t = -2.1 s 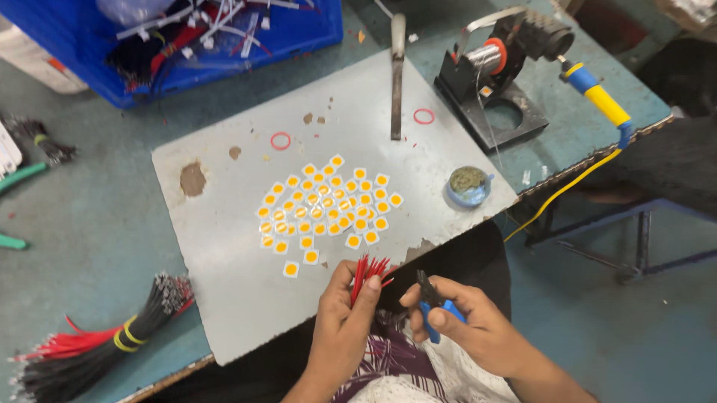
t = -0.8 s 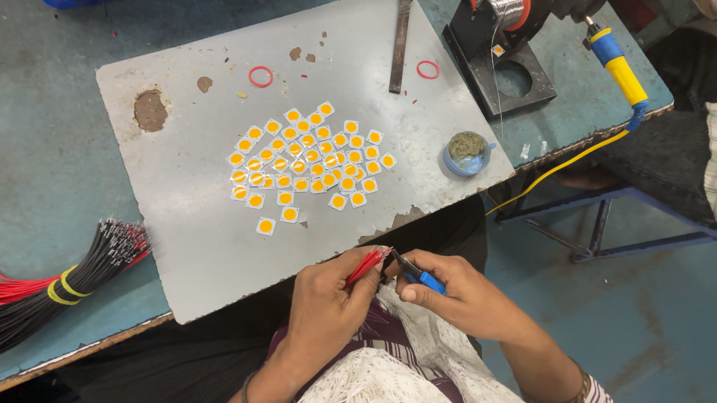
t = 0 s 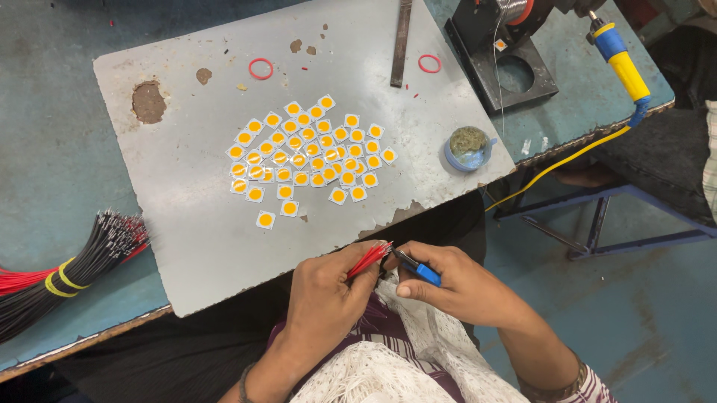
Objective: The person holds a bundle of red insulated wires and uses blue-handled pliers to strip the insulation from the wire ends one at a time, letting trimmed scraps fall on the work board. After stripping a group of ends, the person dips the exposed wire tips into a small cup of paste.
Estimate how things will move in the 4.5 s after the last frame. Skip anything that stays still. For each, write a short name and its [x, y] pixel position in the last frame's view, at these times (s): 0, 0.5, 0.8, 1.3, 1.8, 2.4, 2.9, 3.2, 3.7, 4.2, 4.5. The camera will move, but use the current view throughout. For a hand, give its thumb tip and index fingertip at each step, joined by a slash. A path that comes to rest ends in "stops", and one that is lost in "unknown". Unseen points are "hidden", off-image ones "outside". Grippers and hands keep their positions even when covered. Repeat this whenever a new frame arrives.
blue-handled pliers: [416, 268] [417, 272] [429, 278] [422, 274] [421, 270] [424, 271] [429, 284] stops
left hand: [374, 263]/[379, 246] [381, 263]/[381, 250] [381, 258]/[380, 255] [380, 260]/[382, 252] [380, 258]/[382, 250] [382, 259]/[382, 254] [392, 267]/[392, 266] [396, 267]/[398, 269] [394, 269]/[396, 269] stops
right hand: [394, 292]/[388, 266] [397, 293]/[398, 283] [411, 303]/[403, 281] [403, 300]/[389, 271] [401, 293]/[391, 270] [401, 299]/[395, 273] [407, 311]/[406, 289] [412, 316]/[404, 287] [416, 307]/[402, 295] stops

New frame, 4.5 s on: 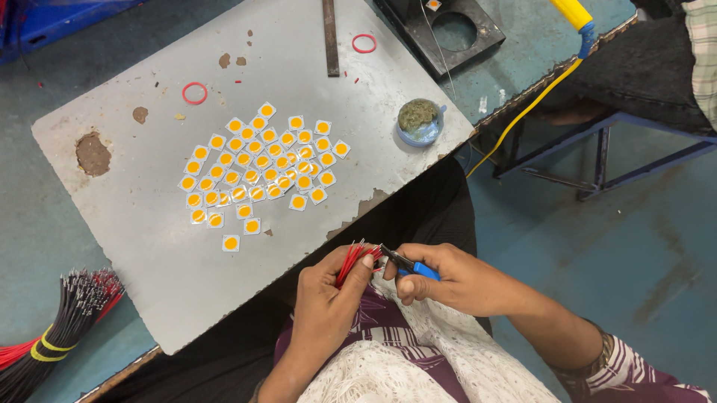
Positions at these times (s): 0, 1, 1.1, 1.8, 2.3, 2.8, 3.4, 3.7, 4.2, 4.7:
right hand: [398, 286]/[391, 282] [397, 301]/[393, 279] [398, 298]/[394, 280] [403, 307]/[399, 285] [390, 300]/[382, 270] [389, 298]/[384, 269] [390, 296]/[387, 266] [390, 293]/[396, 265] [395, 300]/[398, 272] [398, 305]/[397, 273]

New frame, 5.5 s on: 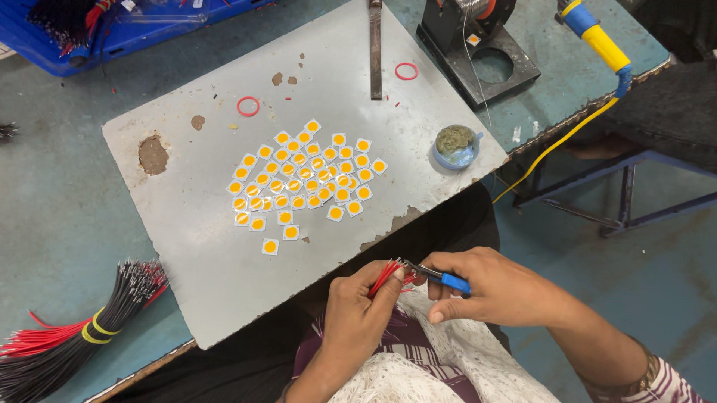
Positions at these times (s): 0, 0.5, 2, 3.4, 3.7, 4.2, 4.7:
small bundle of red wires: [388, 273] [388, 275] [404, 285] [405, 283] [405, 282] [410, 288] [409, 292]
blue-handled pliers: [440, 278] [440, 278] [460, 291] [460, 290] [460, 289] [460, 296] [464, 297]
left hand: [401, 273]/[405, 276] [401, 273]/[407, 276] [414, 283]/[414, 296] [414, 283]/[415, 296] [415, 283]/[417, 295] [419, 289]/[417, 304] [418, 290]/[416, 304]
right hand: [428, 325]/[433, 292] [424, 324]/[430, 291] [445, 333]/[440, 299] [442, 331]/[446, 302] [443, 328]/[451, 305] [436, 328]/[454, 303] [443, 337]/[450, 307]

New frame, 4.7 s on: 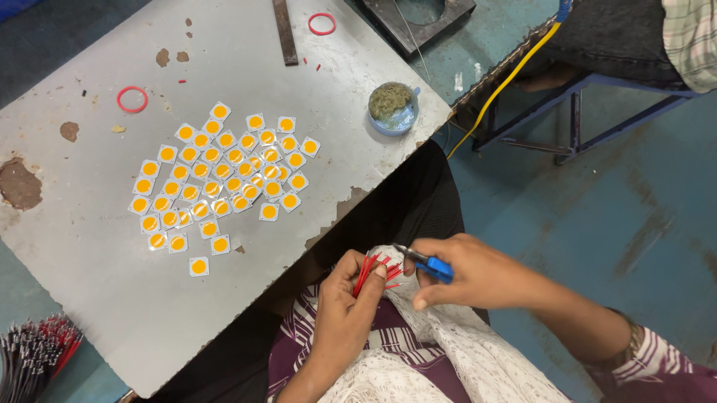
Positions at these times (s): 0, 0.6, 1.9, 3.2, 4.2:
left hand: [380, 266]/[382, 281] [378, 267]/[382, 267] [381, 267]/[393, 263] [380, 262]/[389, 259] [382, 264]/[386, 252]

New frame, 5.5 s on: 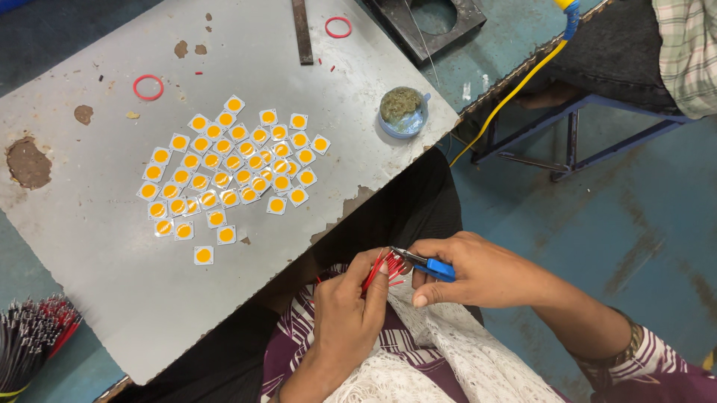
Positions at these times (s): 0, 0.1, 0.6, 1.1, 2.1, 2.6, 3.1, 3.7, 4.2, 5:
small bundle of red wires: [382, 264] [382, 264] [383, 264] [383, 263] [423, 262] [404, 259] [403, 254] [407, 257] stops
blue-handled pliers: [427, 264] [427, 264] [427, 264] [428, 262] [477, 269] [450, 270] [447, 265] stops
left hand: [383, 268]/[387, 251] [383, 267]/[386, 250] [383, 267]/[388, 249] [384, 264]/[389, 248] [418, 260]/[412, 252] [402, 258]/[400, 256] [402, 256]/[397, 251] [406, 259]/[401, 255] [409, 264]/[404, 258] [407, 262]/[404, 260]
right hand: [411, 308]/[411, 279] [411, 308]/[410, 279] [411, 309]/[419, 283] [413, 308]/[420, 280] [460, 291]/[452, 283] [431, 305]/[438, 288] [430, 300]/[439, 284] [434, 301]/[441, 282] [437, 304]/[438, 277] [432, 296]/[438, 279]

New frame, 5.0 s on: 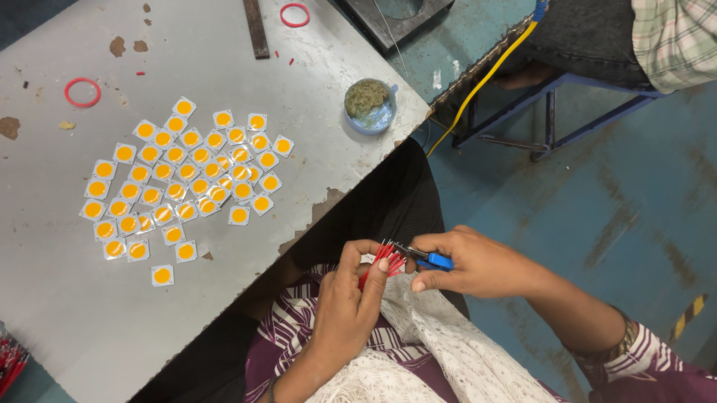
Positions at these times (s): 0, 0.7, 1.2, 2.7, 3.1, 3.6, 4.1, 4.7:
left hand: [384, 260]/[382, 257] [386, 261]/[385, 254] [387, 261]/[391, 253] [390, 262]/[396, 254] [392, 261]/[397, 254] [391, 261]/[397, 254] [390, 261]/[384, 250] [391, 261]/[388, 249]
right hand: [412, 293]/[418, 274] [416, 297]/[416, 272] [416, 298]/[418, 275] [416, 296]/[422, 273] [417, 299]/[420, 271] stops

